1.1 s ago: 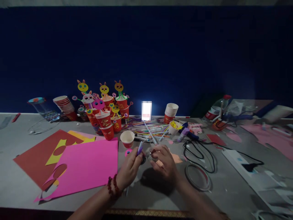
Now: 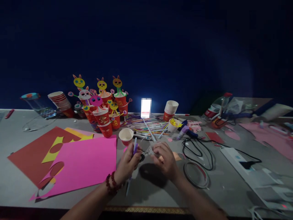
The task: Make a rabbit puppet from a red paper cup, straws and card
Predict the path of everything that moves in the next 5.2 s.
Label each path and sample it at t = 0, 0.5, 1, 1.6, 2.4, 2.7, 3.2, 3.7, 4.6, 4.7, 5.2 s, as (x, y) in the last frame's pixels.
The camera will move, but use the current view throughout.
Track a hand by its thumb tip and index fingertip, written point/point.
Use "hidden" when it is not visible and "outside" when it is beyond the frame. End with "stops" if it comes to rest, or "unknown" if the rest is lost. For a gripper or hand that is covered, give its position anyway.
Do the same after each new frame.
purple strips and pale straw bundle: (133, 160) (134, 163) (134, 165) (134, 166) (135, 166) (137, 166) (138, 168) stops
left hand: (142, 151)/(141, 151) (145, 154)/(143, 155) (144, 155)/(143, 155) (144, 153)/(143, 154) (143, 150)/(145, 155) (143, 150)/(146, 157) (146, 154)/(147, 160) (146, 154)/(146, 161) (145, 154)/(147, 161) (145, 155)/(147, 162) (147, 157)/(148, 165)
right hand: (153, 154)/(155, 157) (149, 157)/(151, 159) (149, 158)/(149, 154) (150, 157)/(149, 159) (158, 153)/(158, 157) (153, 156)/(153, 159) (146, 153)/(150, 159) (144, 151)/(148, 156) (145, 151)/(148, 154) (145, 151)/(148, 153) (145, 151)/(150, 146)

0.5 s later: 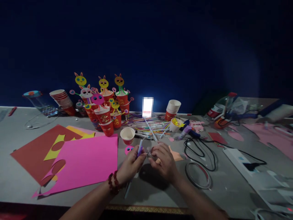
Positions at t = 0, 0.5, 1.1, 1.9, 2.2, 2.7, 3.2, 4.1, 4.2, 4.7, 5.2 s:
purple strips and pale straw bundle: (135, 163) (135, 165) (135, 166) (136, 166) (138, 165) (139, 168) (139, 169) (138, 169) (138, 169) (139, 169) (140, 170)
left hand: (146, 154)/(144, 155) (146, 155)/(144, 155) (145, 153)/(144, 154) (144, 150)/(146, 155) (145, 150)/(147, 157) (148, 154)/(148, 159) (147, 154)/(148, 160) (146, 154)/(148, 161) (147, 155)/(148, 161) (149, 157)/(149, 165) (150, 160)/(151, 170)
right hand: (151, 157)/(152, 159) (150, 158)/(150, 154) (151, 157)/(150, 159) (159, 153)/(159, 157) (154, 156)/(155, 159) (148, 153)/(151, 159) (145, 151)/(149, 156) (146, 150)/(149, 154) (146, 150)/(149, 152) (147, 151)/(152, 145) (146, 158)/(144, 156)

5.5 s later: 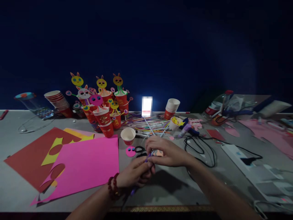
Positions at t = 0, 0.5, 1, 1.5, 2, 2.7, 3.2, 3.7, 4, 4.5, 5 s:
purple strips and pale straw bundle: (143, 171) (142, 167) (143, 169) (144, 170) (148, 175) (148, 175) (146, 174) (144, 175) (143, 168) (141, 166) (143, 165)
small clear tape roll: (157, 152) (156, 153) (157, 153) (149, 150) (150, 156) (148, 154) (147, 158) (146, 159) (148, 163) (156, 164) (159, 160)
left hand: (152, 162)/(153, 171) (149, 158)/(150, 167) (149, 160)/(150, 168) (154, 167)/(155, 177) (159, 176)/(160, 178) (156, 172)/(156, 178) (158, 173)/(156, 185) (155, 165)/(158, 181) (149, 161)/(153, 161) (145, 159)/(148, 159) (149, 157)/(149, 155)
right hand: (148, 159)/(149, 157) (153, 158)/(151, 154) (157, 161)/(158, 157) (154, 158)/(151, 153) (151, 164)/(154, 161) (149, 158)/(152, 159) (147, 160)/(149, 161) (148, 163)/(151, 164) (155, 172)/(152, 168) (165, 175)/(158, 168) (158, 165)/(160, 163)

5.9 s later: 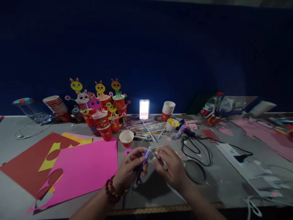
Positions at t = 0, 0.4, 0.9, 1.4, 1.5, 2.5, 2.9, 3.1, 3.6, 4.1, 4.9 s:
purple strips and pale straw bundle: (141, 166) (140, 163) (140, 165) (140, 165) (140, 165) (137, 158) (137, 159) (135, 160) (135, 162) stops
small clear tape roll: (159, 159) (155, 159) (152, 158) (152, 157) (153, 157) (142, 165) (144, 166) (149, 162) (153, 155) (154, 153) (152, 151)
left hand: (146, 157)/(146, 152) (147, 159)/(145, 148) (143, 154)/(146, 151) (143, 155)/(144, 153) (143, 155)/(144, 153) (137, 154)/(139, 152) (137, 154)/(140, 153) (136, 151)/(139, 152) (139, 150)/(140, 152) stops
right hand: (155, 159)/(159, 164) (150, 160)/(158, 165) (147, 161)/(154, 164) (147, 160)/(154, 163) (147, 161)/(154, 163) (135, 172)/(143, 170) (138, 172)/(146, 173) (142, 165)/(148, 168) (149, 156)/(152, 160) (149, 153)/(153, 157) (149, 152)/(151, 155)

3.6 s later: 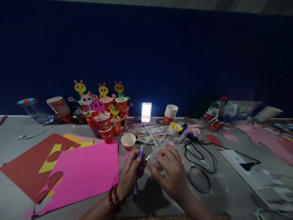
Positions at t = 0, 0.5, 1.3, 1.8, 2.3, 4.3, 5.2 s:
purple strips and pale straw bundle: (138, 167) (137, 169) (138, 169) (138, 171) (139, 171) (142, 175) (143, 176)
small clear tape roll: (156, 161) (157, 158) (155, 156) (156, 154) (155, 155) (145, 147) (147, 149)
black-handled scissors: (146, 158) (146, 158) (146, 158) (146, 158) (146, 158) hidden (153, 165)
left hand: (142, 155)/(142, 157) (141, 156)/(141, 157) (142, 155)/(141, 157) (146, 155)/(144, 156) (145, 154)/(144, 156) (138, 151)/(139, 149) (140, 153)/(140, 150)
right hand: (152, 161)/(156, 166) (152, 158)/(156, 163) (152, 158)/(154, 160) (154, 158)/(156, 160) (151, 158)/(156, 162) unknown

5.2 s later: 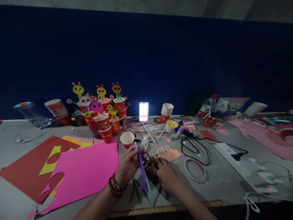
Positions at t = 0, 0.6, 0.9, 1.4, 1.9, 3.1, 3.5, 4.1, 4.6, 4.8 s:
purple strips and pale straw bundle: (142, 170) (141, 169) (143, 169) (144, 169) (144, 170) (144, 171) (141, 173) (143, 174) stops
small clear tape roll: (145, 145) (144, 145) (145, 145) (146, 145) (146, 146) (148, 145) (146, 145) (150, 147) (151, 148) (152, 148)
black-handled scissors: (152, 161) (151, 162) (157, 169) (161, 173) (164, 176) (152, 166) (156, 167) (218, 166) (214, 164) (214, 164)
left hand: (139, 149)/(139, 147) (138, 148)/(139, 146) (139, 149)/(140, 147) (138, 150)/(140, 147) (139, 150)/(141, 148) (140, 151)/(143, 149) (140, 151)/(143, 149) (143, 152)/(146, 149) (143, 153)/(145, 152) (144, 155)/(147, 153)
right hand: (159, 172)/(148, 169) (155, 176)/(152, 171) (163, 177)/(163, 173) (171, 181)/(170, 179) (168, 182)/(170, 186) (154, 171)/(154, 175) (157, 172)/(158, 174) (218, 168)/(225, 177) (211, 154)/(212, 159) (174, 154)/(168, 142)

